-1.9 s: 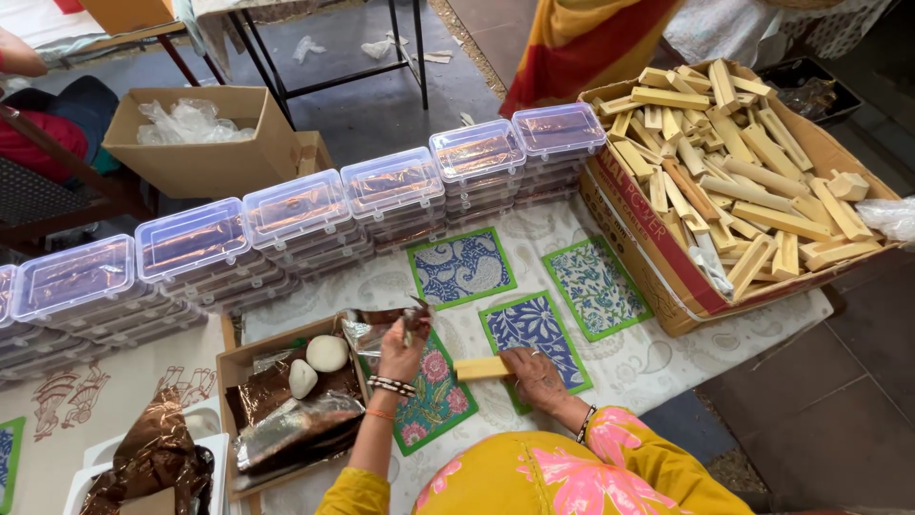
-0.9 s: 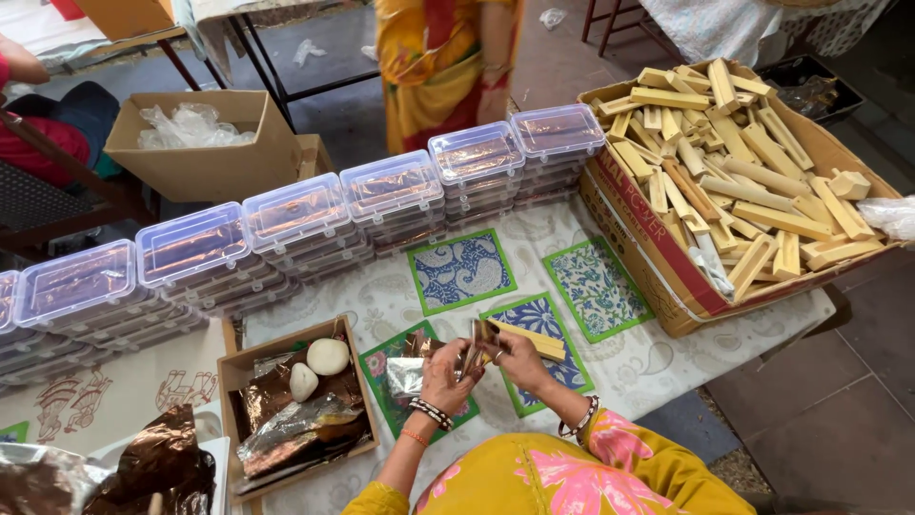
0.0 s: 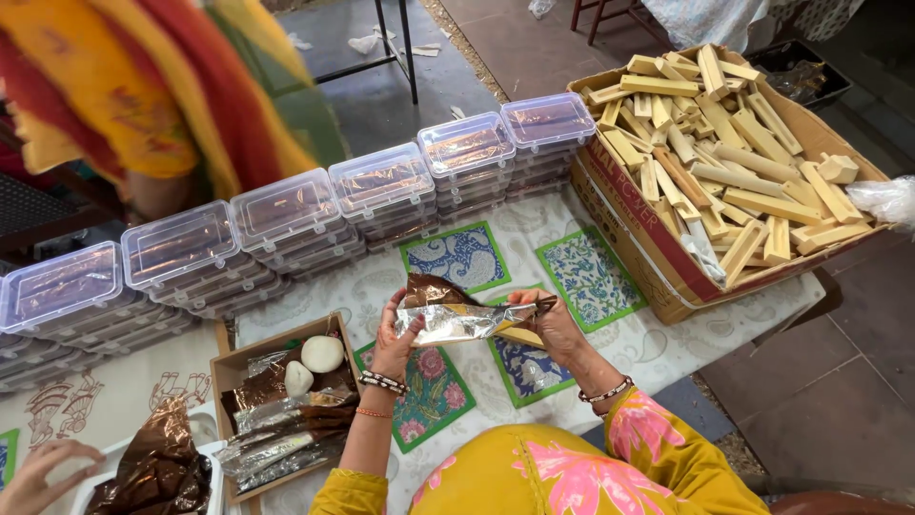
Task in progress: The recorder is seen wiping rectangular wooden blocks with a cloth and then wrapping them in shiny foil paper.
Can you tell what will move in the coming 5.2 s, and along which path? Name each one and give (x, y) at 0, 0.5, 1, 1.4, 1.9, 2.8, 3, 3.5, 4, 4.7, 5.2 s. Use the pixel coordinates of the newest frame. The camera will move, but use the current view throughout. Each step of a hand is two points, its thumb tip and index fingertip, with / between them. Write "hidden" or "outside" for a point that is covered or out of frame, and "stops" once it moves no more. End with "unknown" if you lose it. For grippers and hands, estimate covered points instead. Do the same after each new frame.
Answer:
copper and silver foil sheet: (460, 313) (417, 297) (451, 333) (453, 309) (452, 304) (428, 322) (449, 332) (442, 322) (444, 331) (440, 328) (439, 323)
left hand: (418, 315)/(407, 290) (430, 319)/(421, 303) (445, 325)/(433, 304) (409, 333)/(415, 320) (422, 331)/(422, 319) (437, 349)/(432, 312) (453, 355)/(456, 325) (450, 345)/(451, 320) (443, 341)/(449, 307) (403, 336)/(390, 311) (433, 345)/(430, 346)
right hand: (518, 311)/(523, 307) (504, 312)/(503, 297) (471, 354)/(479, 348) (509, 305)/(512, 312) (512, 299)/(519, 311) (478, 321)/(458, 311) (475, 321)/(452, 335) (482, 319)/(467, 320) (473, 333)/(452, 330) (492, 323)/(490, 323) (490, 325)/(489, 326)

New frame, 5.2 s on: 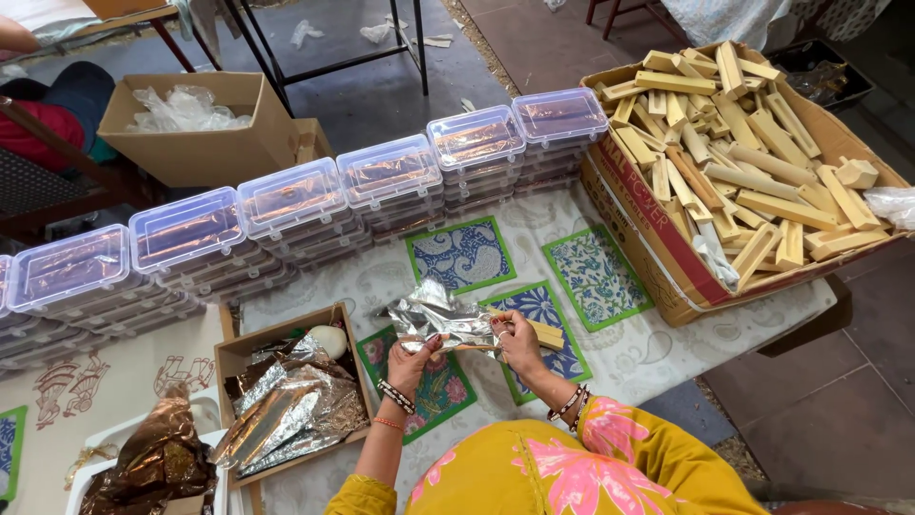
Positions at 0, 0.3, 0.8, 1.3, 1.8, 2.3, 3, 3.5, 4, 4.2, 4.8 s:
copper and silver foil sheet: (443, 318) (444, 316) (448, 338) (437, 327) (436, 322) (450, 323) (437, 307) (436, 292) (447, 291) (440, 294) (440, 297)
left hand: (437, 340)/(434, 341) (436, 346)/(436, 353) (432, 357)/(433, 354) (430, 356)/(423, 352) (445, 352)/(448, 328) (436, 343)/(437, 338) (420, 343)/(393, 318) (439, 312)/(409, 292) (436, 343)/(443, 335) (442, 358)/(450, 353) (464, 352)/(454, 332)
right hand: (494, 321)/(494, 322) (499, 321)/(499, 321) (501, 324)/(505, 323) (482, 334)/(484, 308) (460, 309)/(459, 297) (448, 327)/(435, 331) (471, 298)/(472, 286) (473, 300)/(465, 293) (480, 274)/(473, 281) (479, 280)/(476, 286) (480, 280)/(483, 280)

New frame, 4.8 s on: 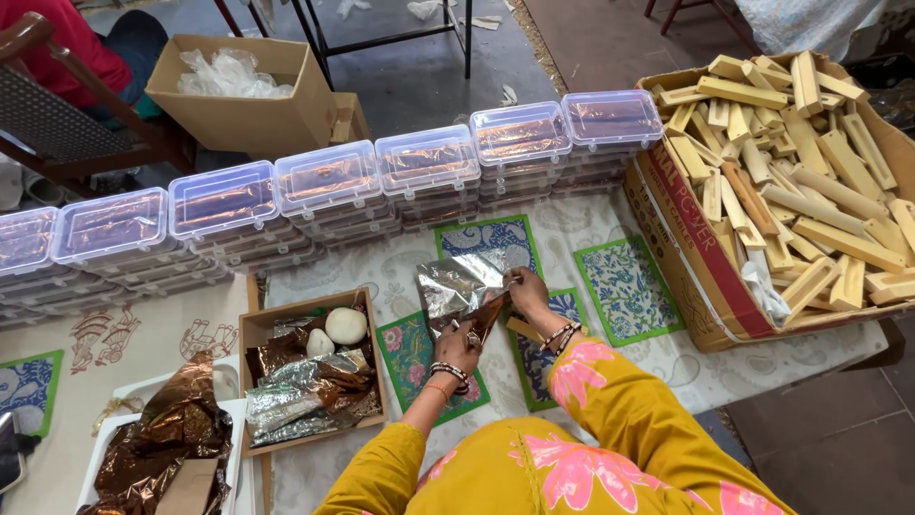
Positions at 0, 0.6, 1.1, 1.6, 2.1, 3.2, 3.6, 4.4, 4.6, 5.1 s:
copper and silver foil sheet: (463, 290) (442, 291) (441, 306) (455, 302) (456, 317) (454, 303) (456, 301) (434, 311) (437, 308) (447, 306)
pair of rectangular wooden blocks: (528, 329) (540, 328) (550, 309) (463, 343) (487, 335) (500, 328) (487, 328) (492, 327) (488, 332) (484, 336)
left hand: (481, 349)/(474, 326) (469, 346)/(484, 330) (488, 351)/(490, 341) (494, 374)/(493, 367) (482, 364)/(489, 363) (487, 348)/(481, 333) (485, 331)/(481, 352) (464, 329)/(471, 336) (465, 330)/(473, 336) (472, 332)/(475, 334)
right hand: (505, 278)/(508, 278) (536, 346)/(550, 310) (543, 323)/(558, 295) (477, 355)/(470, 320) (507, 349)/(497, 320) (511, 349)/(511, 313) (502, 353)/(497, 315) (502, 319)/(495, 301) (498, 331)/(490, 313) (490, 364)/(489, 327)

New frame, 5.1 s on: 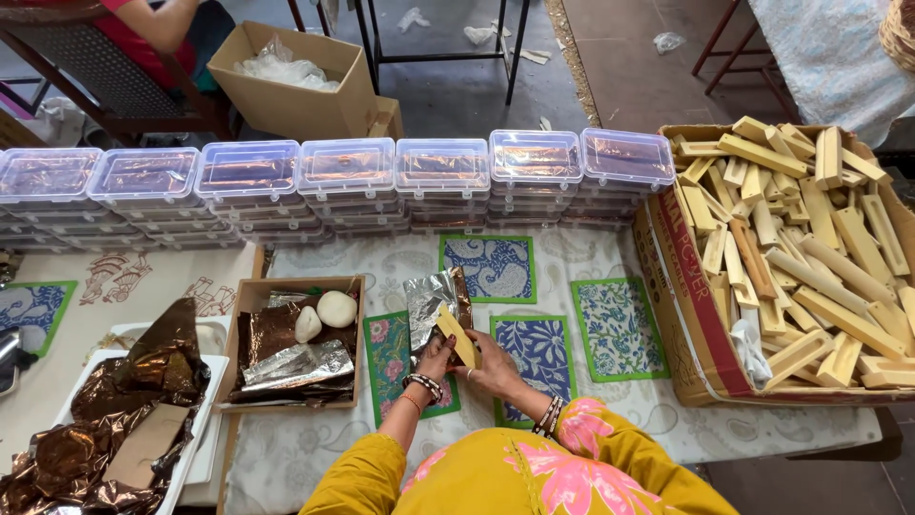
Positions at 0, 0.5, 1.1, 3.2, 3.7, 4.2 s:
copper and silver foil sheet: (435, 305) (432, 323) stops
pair of rectangular wooden blocks: (456, 336) (508, 329) (526, 339) (536, 351) stops
left hand: (453, 334)/(457, 338) (462, 355)/(463, 340) (471, 362)/(465, 365) (463, 363)/(461, 360) stops
right hand: (460, 367)/(467, 331) (511, 351)/(520, 323) (536, 366)/(543, 332) unknown

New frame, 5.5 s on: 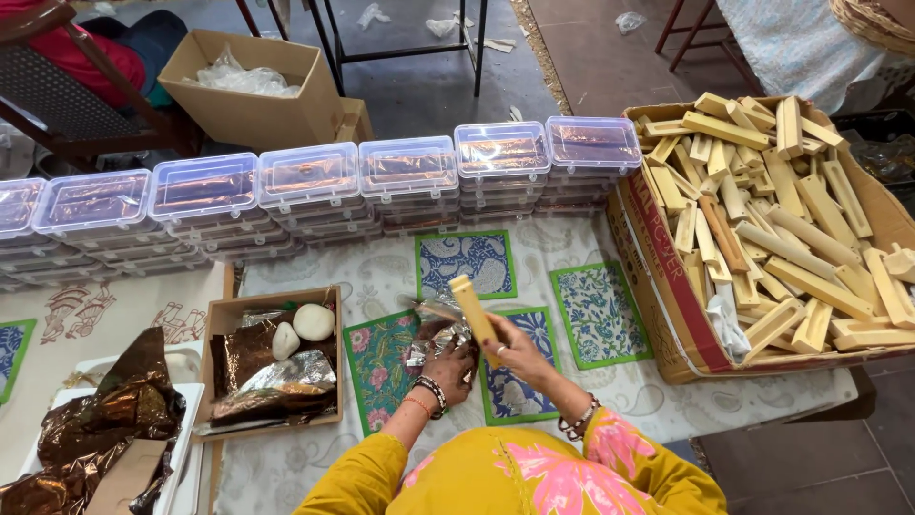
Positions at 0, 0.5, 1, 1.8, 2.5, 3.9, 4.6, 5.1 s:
copper and silver foil sheet: (440, 332) (445, 317) (450, 306) (445, 305) (438, 332) (440, 315) stops
pair of rectangular wooden blocks: (475, 316) (452, 316) (456, 333) (454, 335) (466, 308) (456, 352) stops
left hand: (465, 382)/(471, 364) (468, 388)/(472, 361) (446, 338)/(448, 336) (437, 330)/(434, 336) (485, 408)/(483, 380) (457, 371)/(456, 361) (457, 358)/(452, 351) (447, 364)/(452, 348)
right hand: (485, 340)/(485, 315) (465, 341)/(464, 313) (476, 348)/(473, 321) (471, 357)/(470, 329) (475, 327)/(474, 313) (469, 369)/(461, 341) (473, 386)/(465, 351) (486, 357)/(487, 350)

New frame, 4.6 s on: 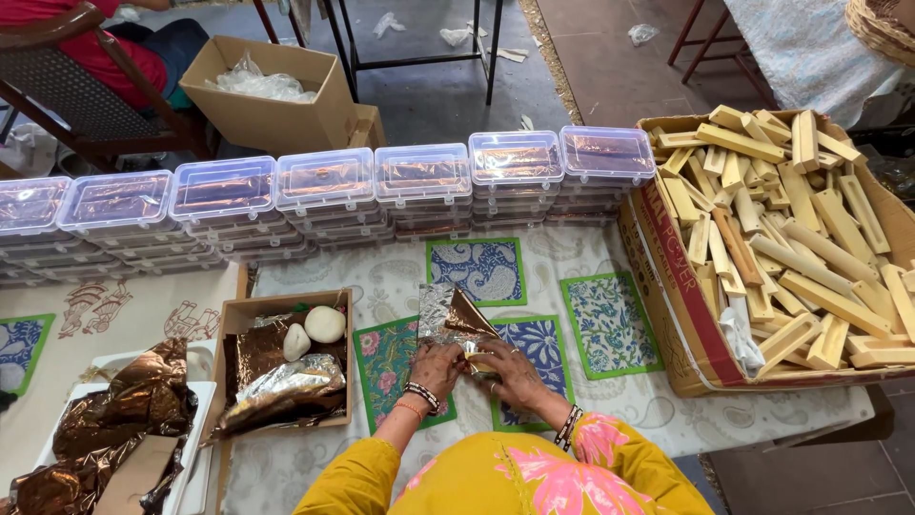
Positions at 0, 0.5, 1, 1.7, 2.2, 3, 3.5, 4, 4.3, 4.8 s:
left hand: (464, 363)/(459, 357) (454, 370)/(459, 354) (453, 370)/(459, 351) (451, 372)/(458, 352) (452, 373)/(457, 348) (449, 371)/(456, 349) (445, 369)/(447, 352) (437, 344)/(435, 344) (437, 340)/(435, 342) (445, 383)/(444, 363)
right hand: (480, 392)/(473, 357) (493, 364)/(494, 357) (482, 380)/(483, 365) (513, 367)/(514, 361) (479, 356)/(470, 339) (484, 375)/(479, 346) (488, 369)/(488, 342) (492, 354)/(488, 338) (494, 348)/(493, 342) (491, 367)/(493, 356)

